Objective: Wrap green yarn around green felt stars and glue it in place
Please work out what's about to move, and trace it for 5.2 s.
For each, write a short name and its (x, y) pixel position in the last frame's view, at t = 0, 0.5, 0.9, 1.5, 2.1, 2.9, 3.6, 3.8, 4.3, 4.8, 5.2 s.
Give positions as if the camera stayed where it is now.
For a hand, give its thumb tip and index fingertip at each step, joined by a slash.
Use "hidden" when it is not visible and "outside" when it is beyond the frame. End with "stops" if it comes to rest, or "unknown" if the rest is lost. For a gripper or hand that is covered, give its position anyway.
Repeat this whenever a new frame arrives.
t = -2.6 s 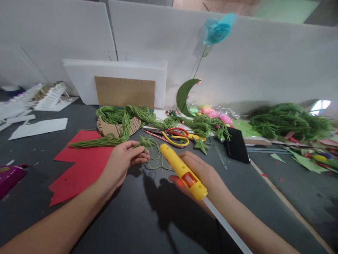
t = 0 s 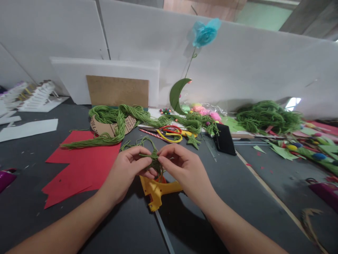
yarn-wrapped green felt star: (155, 160) (156, 161) (157, 163) (158, 164) (156, 168) (155, 171) (157, 172) (155, 174) (156, 172) (155, 174) (155, 164)
left hand: (154, 159)/(152, 157) (155, 160)/(153, 158) (140, 149)/(143, 157) (155, 167)/(156, 164) (152, 168)/(155, 165) (153, 167)/(154, 166) (156, 170)/(155, 168) (155, 170)/(154, 168) (156, 165)/(156, 166) (155, 171)/(155, 169) (152, 161)/(153, 160)
right hand: (161, 159)/(161, 160) (162, 157)/(161, 156) (165, 160)/(165, 160) (165, 163)/(164, 163) (162, 165)/(161, 166) (163, 163)/(161, 155) (162, 168)/(157, 167) (161, 168)/(155, 163) (163, 166)/(157, 166) (161, 169)/(155, 168) (163, 161)/(164, 158)

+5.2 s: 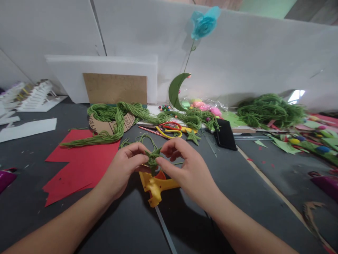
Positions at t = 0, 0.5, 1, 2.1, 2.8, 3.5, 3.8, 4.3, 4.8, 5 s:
yellow hot glue gun: (155, 187) (155, 187) (155, 187) (155, 187) (155, 187) (155, 187) (149, 190) (157, 190) (182, 157) (177, 157)
yarn-wrapped green felt star: (153, 160) (156, 168) (156, 159) (156, 157) (156, 158) (146, 141) (138, 141) (135, 136) (145, 140) (146, 139)
loose green yarn strand: (139, 139) (139, 140) (139, 139) (139, 140) (140, 140) (151, 149) (148, 145) (147, 145) (149, 150) (147, 152)
left hand: (150, 157)/(151, 156) (152, 161)/(153, 162) (154, 158)/(153, 159) (155, 156)/(153, 154) (154, 155)/(154, 155) (143, 142)/(141, 143) (137, 138)/(135, 138) (134, 135)/(132, 135) (141, 142)/(140, 142) (143, 144)/(142, 145)
right hand: (161, 157)/(163, 154) (161, 159)/(160, 160) (164, 155)/(160, 157) (163, 154)/(160, 158) (161, 155)/(162, 156) (165, 150)/(162, 142) (170, 180)/(160, 176) (169, 195)/(163, 185) (174, 164)/(180, 169) (173, 164)/(177, 170)

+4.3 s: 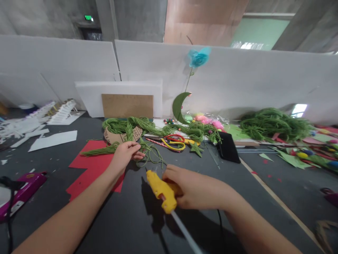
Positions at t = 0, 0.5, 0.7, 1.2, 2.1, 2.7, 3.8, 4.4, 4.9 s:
yellow hot glue gun: (163, 191) (182, 164) (178, 164) (178, 167) (179, 168) (172, 169) (163, 190) stops
yarn-wrapped green felt star: (143, 147) (152, 151) (153, 150) (153, 150) (152, 150) (146, 149) (163, 167) (164, 168) (164, 171)
loose green yarn strand: (153, 155) (155, 160) (154, 161) (153, 163) (153, 162) (152, 159) (149, 152) stops
left hand: (142, 146)/(141, 146) (149, 153)/(147, 153) (151, 154)/(150, 155) (151, 154)/(150, 154) (151, 153)/(149, 153) (145, 148)/(142, 150) (162, 167)/(159, 169) (165, 170)/(162, 172) (160, 166)/(162, 170)
right hand: (173, 200)/(167, 190) (177, 171)/(181, 176) (176, 172)/(179, 176) (173, 174)/(181, 179) (172, 173)/(182, 179) (172, 175)/(172, 176) (171, 167)/(169, 170) (170, 170)/(170, 172) (169, 168)/(171, 172)

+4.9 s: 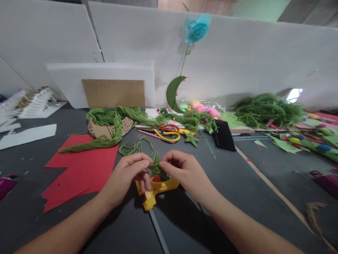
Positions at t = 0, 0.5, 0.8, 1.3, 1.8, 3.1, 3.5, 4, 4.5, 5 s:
yellow hot glue gun: (152, 191) (152, 191) (152, 191) (152, 191) (152, 191) (152, 191) (143, 191) (172, 151) (176, 166) (171, 166)
yarn-wrapped green felt star: (155, 167) (155, 168) (156, 169) (155, 172) (155, 173) (141, 151) (136, 145) (152, 158) (140, 143) (140, 145)
loose green yarn strand: (138, 146) (138, 146) (138, 147) (138, 148) (138, 147) (148, 149) (146, 149) (140, 144) (147, 152) (142, 161)
left hand: (150, 162)/(153, 165) (153, 167)/(151, 168) (155, 170)/(154, 169) (154, 175)/(154, 173) (155, 170)/(153, 170) (141, 152)/(137, 153) (134, 144)/(131, 145) (149, 159)/(145, 160) (138, 146)/(136, 147) (139, 148)/(139, 148)
right hand: (161, 163)/(164, 168) (159, 167)/(160, 170) (162, 167)/(163, 172) (159, 171)/(161, 175) (160, 167)/(162, 170) (173, 159)/(166, 144) (164, 194)/(151, 188) (165, 162)/(162, 152) (165, 167)/(165, 161) (165, 171)/(175, 177)

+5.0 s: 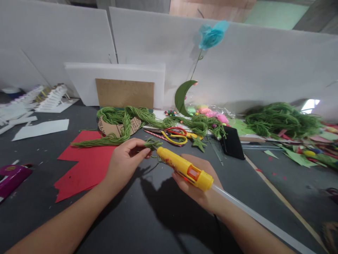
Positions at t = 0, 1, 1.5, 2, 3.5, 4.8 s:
yellow hot glue gun: (185, 169) (184, 171) (185, 171) (180, 163) (160, 193) (160, 193)
yarn-wrapped green felt star: (152, 145) (152, 144) (152, 144) (148, 143) (164, 166) (162, 172)
loose green yarn strand: (153, 162) (153, 161) (153, 161) (156, 153) (147, 147) (147, 148)
left hand: (150, 149)/(150, 149) (151, 149)/(149, 149) (151, 148)/(147, 148) (146, 145)/(142, 145) (164, 165)/(158, 168) (162, 172)/(162, 169)
right hand: (175, 173)/(186, 181) (173, 174)/(180, 181) (173, 174)/(182, 181) (172, 168)/(179, 170) (172, 167)/(173, 170) (170, 171)/(169, 166)

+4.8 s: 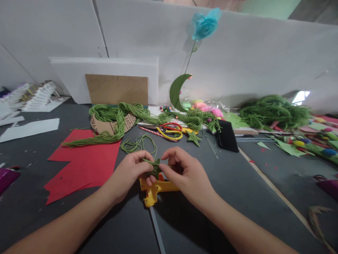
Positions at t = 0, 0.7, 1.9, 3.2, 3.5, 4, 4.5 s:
yarn-wrapped green felt star: (156, 168) (158, 172) (159, 169) (154, 167) (155, 165) (158, 161) (159, 163)
left hand: (156, 167)/(155, 165) (157, 171)/(156, 168) (156, 169)/(157, 167) (154, 155)/(153, 162) (154, 156)/(152, 158) (156, 156)/(154, 158) (158, 165)/(156, 164)
right hand: (163, 166)/(163, 161) (163, 167)/(160, 172) (161, 162)/(165, 167) (164, 166)/(163, 168) (164, 165)/(161, 166) (164, 160)/(165, 164) (165, 163)/(164, 167)

